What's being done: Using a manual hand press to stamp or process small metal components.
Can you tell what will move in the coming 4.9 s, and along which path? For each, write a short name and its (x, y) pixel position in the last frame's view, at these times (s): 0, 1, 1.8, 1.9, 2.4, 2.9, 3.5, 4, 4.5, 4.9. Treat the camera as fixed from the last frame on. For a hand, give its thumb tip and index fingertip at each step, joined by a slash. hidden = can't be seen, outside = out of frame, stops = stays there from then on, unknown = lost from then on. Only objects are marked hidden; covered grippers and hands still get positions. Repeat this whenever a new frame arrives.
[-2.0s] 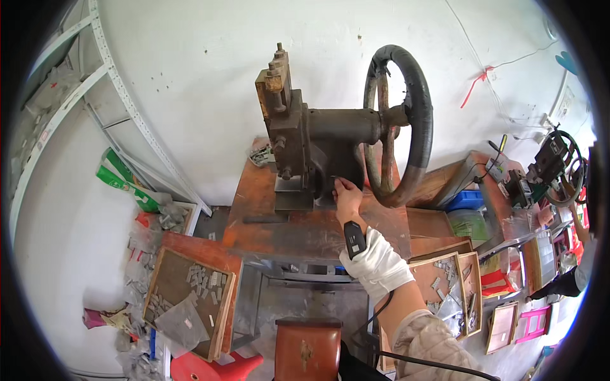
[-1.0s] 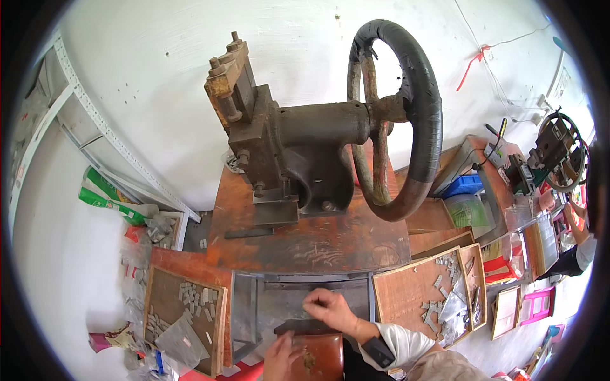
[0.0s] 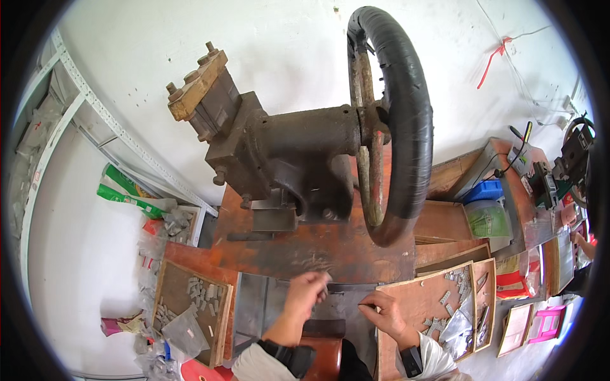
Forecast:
dark metal block: (323, 290) hidden outside outside outside hidden hidden hidden hidden hidden
small thin metal piece: (368, 306) hidden outside outside outside hidden hidden hidden hidden hidden
left hand: (326, 274)/(328, 279) (355, 264)/(354, 263) outside outside outside unknown
right hand: (361, 310)/(362, 306) (387, 335)/(387, 333) outside outside outside unknown

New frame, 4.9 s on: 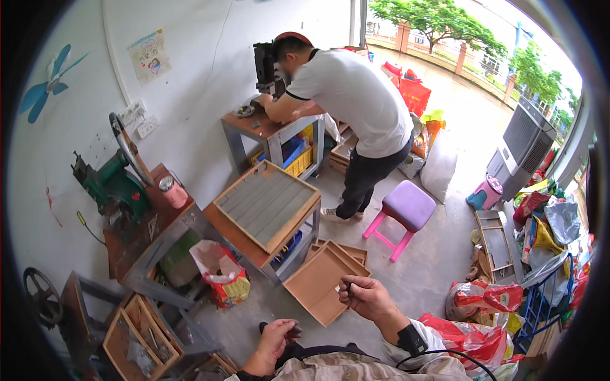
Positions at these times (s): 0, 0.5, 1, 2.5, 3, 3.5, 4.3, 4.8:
dark metal block: (294, 332) (206, 304) (200, 297) (183, 250) (182, 292) (194, 353) outside hidden
small thin metal piece: (347, 287) (263, 294) (223, 272) (181, 240) (177, 286) (181, 347) hidden hidden
left hand: (291, 323)/(295, 323) (204, 295)/(208, 295) (197, 288)/(203, 289) (180, 244)/(187, 245) (175, 289)/(184, 288) (187, 346)/(196, 344) outside unknown
right hand: (355, 287)/(343, 279) (265, 292)/(262, 290) (223, 273)/(221, 274) (183, 241)/(181, 240) (177, 285)/(178, 288) (183, 348)/(181, 345) outside unknown

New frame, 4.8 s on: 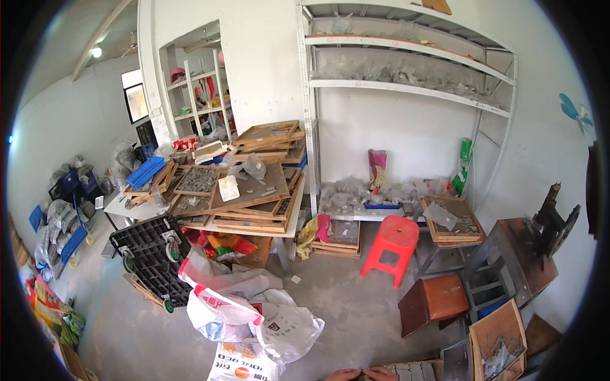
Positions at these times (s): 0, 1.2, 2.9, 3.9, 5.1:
labelled clear bag of metal parts: hidden hidden (335, 74) (347, 70) (346, 70)
left hand: (359, 371)/(364, 375) (326, 212)/(327, 214) (306, 170)/(307, 171) (308, 170)/(307, 171) (303, 164)/(303, 165)
right hand: (367, 380)/(367, 372) (369, 207)/(367, 208) (363, 79)/(367, 75) (355, 67)/(353, 70) (354, 70)/(351, 70)

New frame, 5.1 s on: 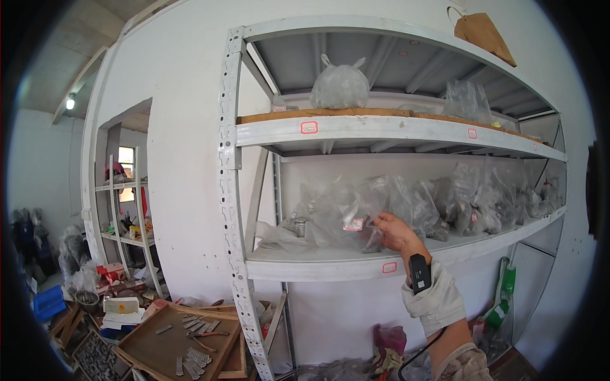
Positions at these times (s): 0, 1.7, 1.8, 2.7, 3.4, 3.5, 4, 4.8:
labelled clear bag of metal parts: (351, 217) (344, 222) (337, 222) (363, 209) (349, 215) (349, 216) (339, 220) hidden
flat clear bag with small label: (278, 236) (278, 236) (278, 236) (278, 236) (278, 236) (278, 236) (278, 236) (310, 229)
right hand: (372, 216)/(365, 216) (354, 248)/(360, 231) (346, 247)/(352, 238) (343, 235)/(345, 226) (361, 214)/(366, 219) (362, 215)/(366, 218) (334, 221)/(334, 208) (333, 221)/(336, 222)

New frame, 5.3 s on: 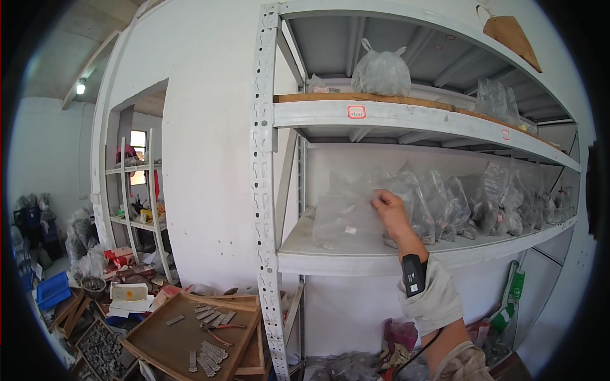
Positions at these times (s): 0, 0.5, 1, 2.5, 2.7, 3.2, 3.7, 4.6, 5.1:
flat clear bag with small label: (347, 215) (451, 220) (447, 251) outside outside outside outside outside (353, 209)
right hand: (372, 201)/(370, 199) (441, 206)/(425, 195) (423, 322)/(428, 308) outside (317, 380)/outside (319, 379)/outside (331, 373)/(304, 375) outside (361, 210)/(369, 193)

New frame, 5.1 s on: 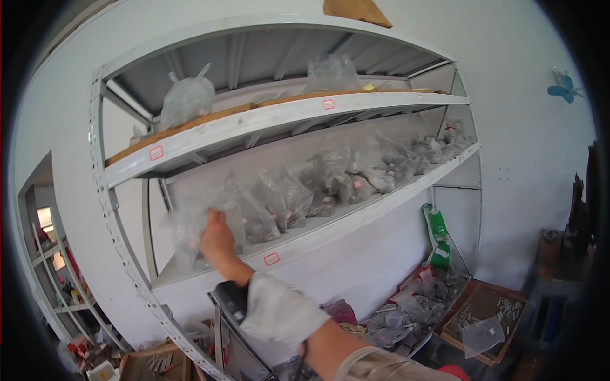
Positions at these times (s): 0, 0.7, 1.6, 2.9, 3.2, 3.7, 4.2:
flat clear bag with small label: (195, 231) (205, 239) hidden hidden hidden hidden hidden
right hand: (207, 229)/(208, 212) (203, 305)/(193, 292) outside outside outside outside outside

